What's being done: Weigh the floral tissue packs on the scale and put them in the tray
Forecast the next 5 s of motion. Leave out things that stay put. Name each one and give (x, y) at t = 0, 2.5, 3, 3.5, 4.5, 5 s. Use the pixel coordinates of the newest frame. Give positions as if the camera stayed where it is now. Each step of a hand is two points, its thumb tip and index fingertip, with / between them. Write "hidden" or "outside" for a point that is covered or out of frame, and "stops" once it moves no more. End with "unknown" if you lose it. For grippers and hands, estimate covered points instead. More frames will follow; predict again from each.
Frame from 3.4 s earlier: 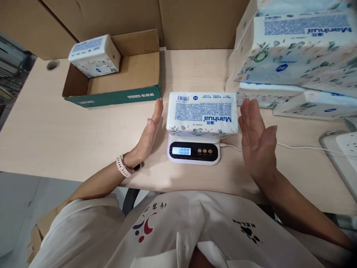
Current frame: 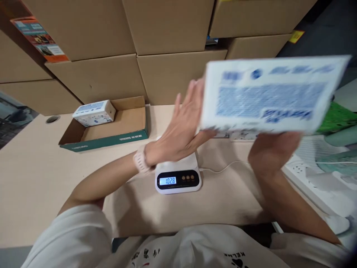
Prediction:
floral tissue pack: (271, 97) (262, 85) stops
floral tissue pack: (95, 113) (117, 107) (167, 134) (178, 143) stops
left hand: (221, 131)/(222, 82) (103, 88)/(109, 98) (145, 152)/(155, 127) (142, 163)/(145, 138) unknown

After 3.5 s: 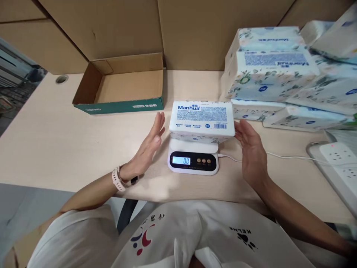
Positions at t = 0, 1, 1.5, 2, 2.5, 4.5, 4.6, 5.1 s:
floral tissue pack: (201, 121) (201, 121) (201, 121) (201, 121) (201, 121) (335, 21) (324, 28) (324, 28)
floral tissue pack: (268, 38) (268, 38) (268, 38) (268, 38) (268, 38) (268, 38) (268, 38) (245, 39)
right hand: (243, 147)/(243, 122) (262, 153)/(244, 124) (261, 155)/(243, 125) (260, 154)/(243, 125) (250, 156)/(241, 124) outside unknown

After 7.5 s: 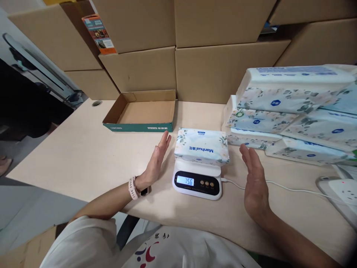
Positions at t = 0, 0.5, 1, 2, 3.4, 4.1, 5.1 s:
floral tissue pack: (201, 146) (201, 146) (201, 146) (201, 146) (141, 107) (131, 102) (133, 102)
left hand: (157, 143)/(169, 129) (155, 143)/(167, 129) (158, 149)/(173, 134) (160, 149)/(174, 133) (143, 111)/(131, 98) (144, 109)/(142, 94) unknown
right hand: (248, 177)/(252, 151) (251, 180)/(252, 151) (236, 179)/(236, 150) (234, 180)/(235, 150) (151, 108)/(153, 92) (155, 127)/(157, 130) (307, 108)/(329, 84)

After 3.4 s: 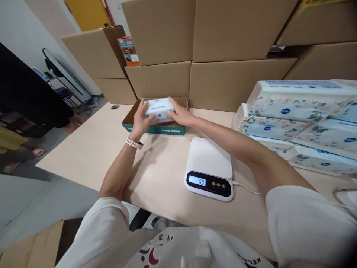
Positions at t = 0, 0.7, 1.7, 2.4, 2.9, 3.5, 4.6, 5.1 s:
floral tissue pack: (293, 99) (293, 99) (293, 98) (216, 148) (213, 150) stops
floral tissue pack: (159, 110) (148, 107) stops
left hand: (159, 115)/(149, 103) (158, 113)/(157, 100) unknown
right hand: (168, 112)/(170, 98) (169, 129)/(170, 133) (318, 116)/(338, 96) (237, 178)/(240, 154) (267, 176)/(263, 154) (265, 178)/(257, 155) (265, 180)/(257, 155) (257, 180)/(249, 154)

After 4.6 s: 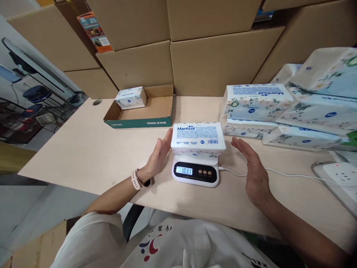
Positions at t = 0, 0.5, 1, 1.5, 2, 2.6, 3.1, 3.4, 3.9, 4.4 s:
floral tissue pack: (197, 139) (197, 139) (198, 139) (169, 96) (160, 100) (150, 95) (156, 95) stops
floral tissue pack: (256, 103) (256, 103) (256, 103) (256, 103) (256, 103) (256, 103) (256, 101) (253, 102) (215, 124) (200, 137)
right hand: (246, 163)/(239, 140) (239, 164)/(233, 139) (238, 162)/(233, 138) (182, 125)/(195, 87) (161, 114)/(160, 104) (183, 116)/(182, 98) (272, 112)/(292, 90) (267, 109)/(291, 90) (236, 152)/(245, 120) (243, 159)/(248, 136)

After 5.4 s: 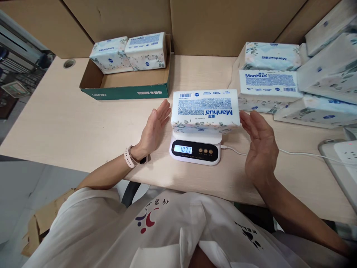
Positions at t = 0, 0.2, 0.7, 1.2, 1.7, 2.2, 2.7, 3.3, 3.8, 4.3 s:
floral tissue pack: (205, 111) (205, 111) (205, 111) (205, 111) (205, 111) (205, 111) (205, 111) (134, 64) (110, 64) (116, 73)
left hand: (153, 106)/(171, 97) (153, 106)/(172, 97) (153, 106)/(172, 96) (154, 106)/(173, 97) (154, 107)/(173, 96) (155, 107)/(173, 97) (156, 109)/(175, 97) (98, 59)/(104, 41) (115, 77)/(107, 51) (120, 75)/(121, 59)
right hand: (258, 137)/(254, 114) (258, 138)/(255, 114) (261, 139)/(254, 113) (260, 140)/(253, 113) (261, 139)/(255, 113) (260, 140)/(254, 113) (255, 139)/(251, 111) (156, 86)/(159, 43) (126, 87)/(135, 84) (130, 89)/(139, 96)

